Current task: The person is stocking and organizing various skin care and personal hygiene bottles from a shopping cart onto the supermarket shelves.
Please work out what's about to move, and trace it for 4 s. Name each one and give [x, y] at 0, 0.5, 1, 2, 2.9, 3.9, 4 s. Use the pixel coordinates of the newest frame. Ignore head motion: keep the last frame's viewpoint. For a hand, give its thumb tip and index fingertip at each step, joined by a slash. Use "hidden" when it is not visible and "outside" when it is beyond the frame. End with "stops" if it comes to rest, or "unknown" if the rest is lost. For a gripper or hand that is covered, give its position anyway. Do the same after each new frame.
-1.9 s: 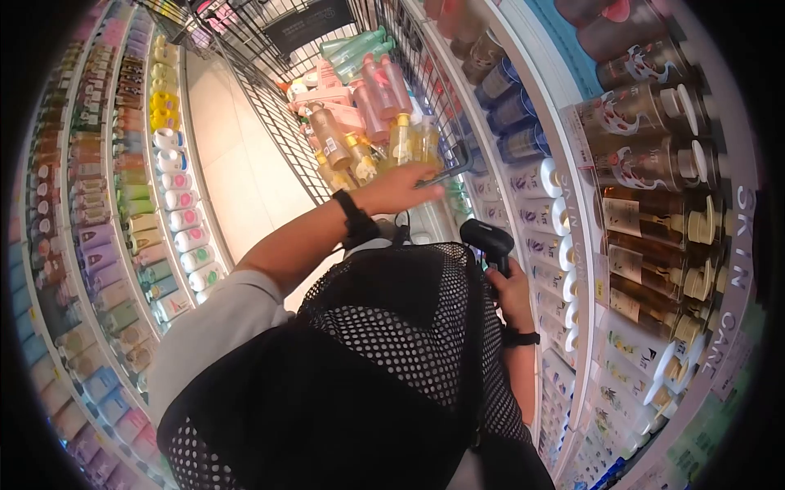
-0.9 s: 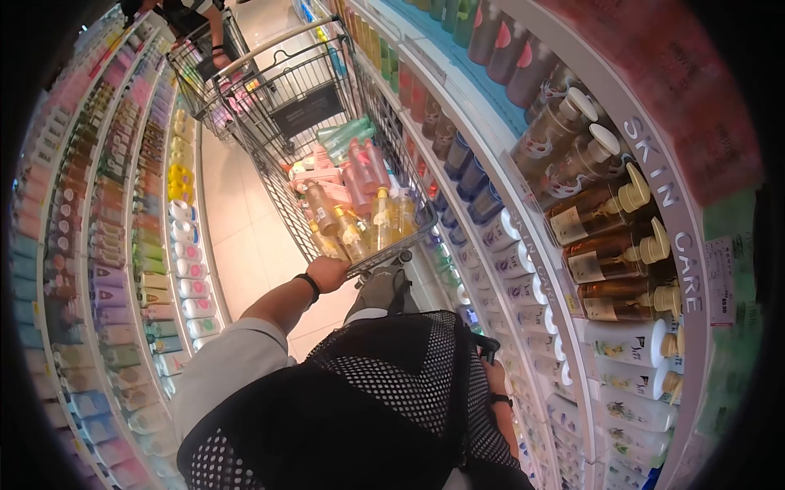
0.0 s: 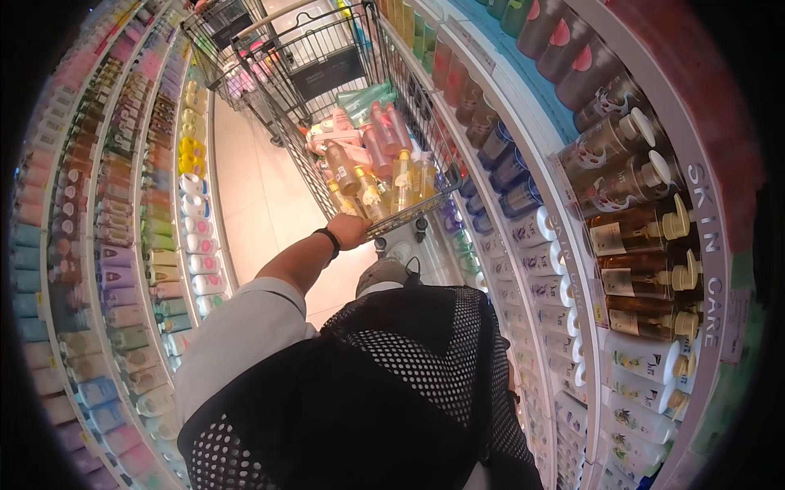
wire shopping cart: [350, 122] [343, 112] [354, 91] stops
brown pump bottle: [342, 168] [342, 168] [330, 131] [350, 66] [562, 43] [585, 104] [585, 103]
left hand: [364, 232]/[365, 226] [359, 222]/[358, 214] [347, 152]/[328, 149] [359, 95]/[361, 83] [545, 95]/[545, 54] [567, 127]/[580, 103] [569, 128]/[580, 101]

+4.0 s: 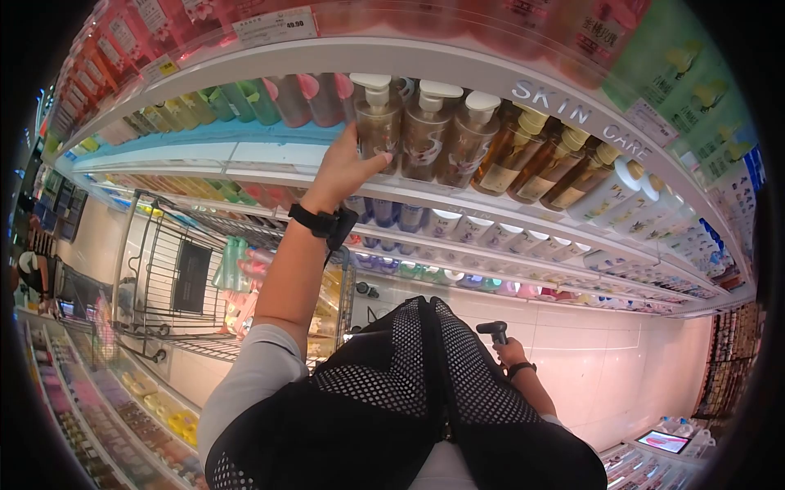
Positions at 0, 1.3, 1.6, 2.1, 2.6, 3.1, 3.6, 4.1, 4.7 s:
wire shopping cart: [233, 279] [233, 279] [239, 293] [240, 299] [213, 280] [190, 278] [180, 271] [189, 272] [189, 272]
black barcode scanner: [494, 331] [485, 331] [488, 320] [484, 299] [486, 301] [465, 295] [443, 287] [418, 279] [431, 280]
pink pump bottle: [261, 277] [261, 277] [261, 277] [261, 277] [261, 277] [261, 277] [261, 277] [209, 257] [172, 243]
left hand: [388, 154]/[371, 120] [361, 236]/[336, 208] [346, 309]/[326, 291] [334, 316]/[332, 311] [314, 313]/[310, 312] [280, 309]/[280, 303] [259, 293]/[258, 295] [221, 252]/[211, 263] [186, 250]/[184, 250]
right hand: [494, 343]/[499, 344] [486, 343]/[491, 343] [490, 329]/[494, 330] [488, 311]/[493, 309] [488, 312]/[493, 311] [444, 295]/[451, 295] [400, 278]/[409, 279] [419, 290]/[427, 292] [430, 293]/[438, 295]

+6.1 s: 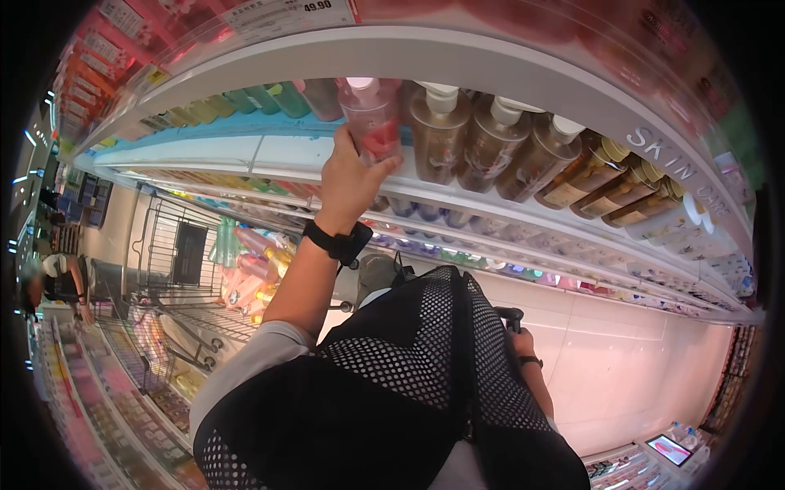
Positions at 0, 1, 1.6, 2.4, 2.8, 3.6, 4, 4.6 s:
black barcode scanner: [512, 317] [503, 310] hidden hidden hidden [450, 274] [481, 303] [481, 315]
pink pump bottle: [372, 120] [388, 122] [392, 128] stops
pink pump bottle: [304, 268] [304, 268] [304, 268] [248, 263] [248, 262] [209, 212] [253, 147] [322, 114]
left hand: [398, 156]/[355, 129] [402, 171]/[370, 130] [298, 228]/[287, 219] [260, 259]/[253, 269] [258, 259]/[252, 268] [207, 231]/[209, 203] [286, 182]/[264, 141] [345, 151]/[317, 106]
right hand: [507, 328]/[512, 330] [497, 321]/[501, 323] [490, 312]/[498, 316] [440, 308]/[450, 310] [443, 315]/[450, 318] [453, 286]/[462, 285] [479, 315]/[487, 317] [478, 327]/[484, 329]

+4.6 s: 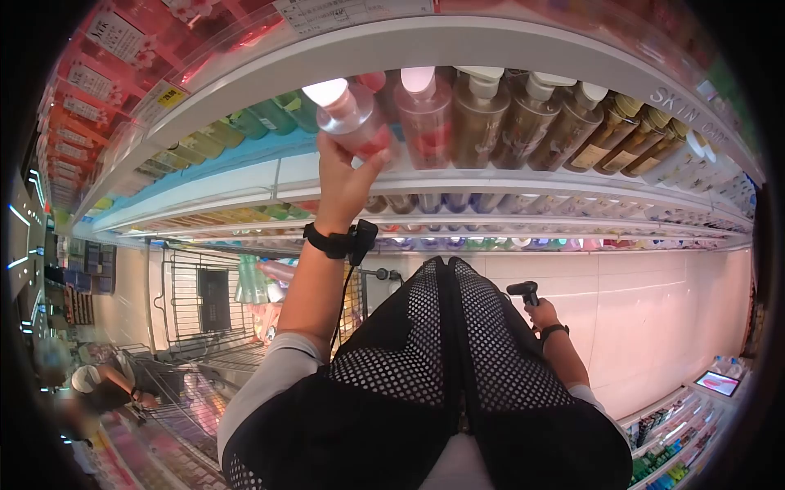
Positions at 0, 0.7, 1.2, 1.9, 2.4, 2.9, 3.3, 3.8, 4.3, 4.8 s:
black barcode scanner: [525, 292] [519, 290] hidden hidden hidden [461, 255] [456, 247] [497, 273] [508, 282] [512, 281]
pink pump bottle: [353, 120] [366, 121] [379, 123] stops
pink pump bottle: [280, 272] [280, 272] [280, 272] [276, 272] [277, 272] [203, 302] [205, 291] [240, 228] [260, 175] [293, 141]
left hand: [389, 152]/[347, 113] [394, 151]/[357, 119] [349, 181]/[309, 157] [286, 269]/[281, 283] [284, 270]/[284, 276] [203, 322]/[211, 296] [192, 311]/[206, 275] [206, 251]/[234, 205] [275, 205]/[261, 159] [313, 170]/[287, 130]
right hand: [526, 304]/[531, 305] [520, 302]/[526, 302] [518, 292]/[525, 291] [489, 284]/[501, 282] [491, 306]/[505, 306] [466, 269]/[475, 266] [464, 259]/[472, 254] [500, 285]/[509, 284] [510, 295]/[517, 296] [515, 294]/[522, 294]

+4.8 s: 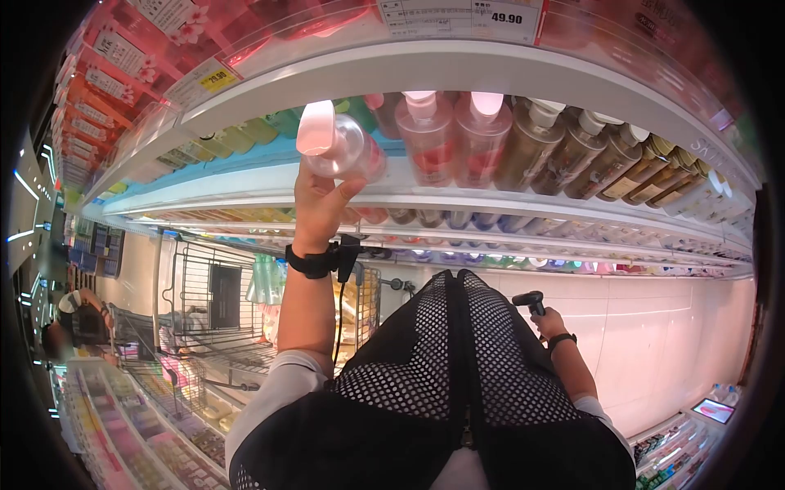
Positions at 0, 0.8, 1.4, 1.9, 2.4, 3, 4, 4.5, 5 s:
pink pump bottle: [342, 146] [367, 134] [374, 135] [384, 137] stops
left hand: [363, 179]/[335, 134] [395, 163]/[352, 130] [392, 169]/[361, 128] [372, 182]/[331, 152] [317, 296]/[311, 293] [347, 300]/[336, 300] [330, 288]/[312, 288] [296, 322]/[289, 323] [299, 329]/[292, 326]
right hand: [533, 314]/[539, 315] [532, 319]/[538, 318] [529, 314]/[535, 315] [521, 313]/[530, 313] [513, 295]/[522, 293] [502, 295]/[511, 292] [487, 309]/[500, 308] [482, 293]/[494, 289] [481, 291]/[491, 289]

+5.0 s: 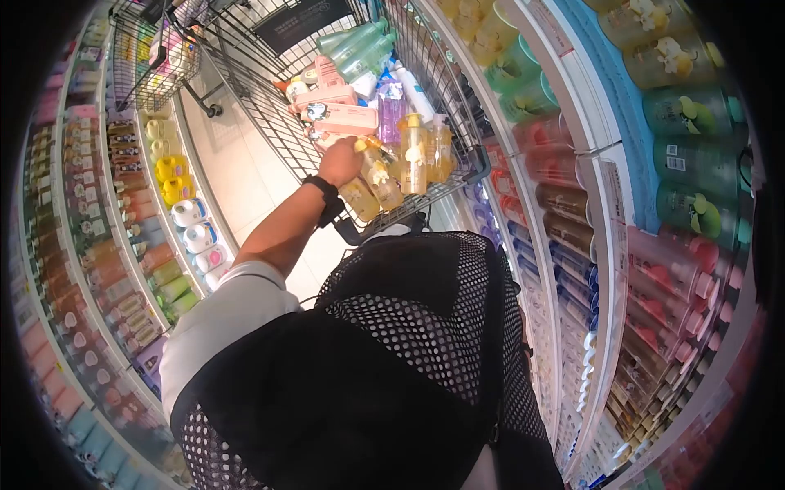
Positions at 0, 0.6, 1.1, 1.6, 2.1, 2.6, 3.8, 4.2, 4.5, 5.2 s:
wire shopping cart: [343, 92] [353, 80] [357, 86] [347, 66] stops
black barcode scanner: hidden [513, 295] [522, 304] [521, 295] [517, 277] [517, 278] [522, 305] [509, 326] [511, 323] [515, 324]
green pump bottle: [365, 58] [365, 58] [365, 58] [365, 58] [365, 58] [371, 49] [661, 163] [674, 187] [668, 198] [658, 193]
left hand: [364, 149]/[356, 135] [424, 202]/[442, 183] [417, 202]/[440, 186] [415, 137]/[407, 122] [366, 59]/[354, 41] [383, 48]/[365, 48] [669, 256]/[688, 172] [668, 253]/[689, 205] [674, 242]/[691, 195] [650, 235]/[666, 186]
right hand: [503, 299]/[505, 302] [506, 305]/[508, 310] [516, 314]/[517, 316] [513, 306]/[511, 308] [516, 291]/[518, 296] [513, 289]/[515, 295] [515, 316]/[516, 318] [502, 333]/[501, 336] [504, 332]/[502, 333] [508, 333]/[507, 335]

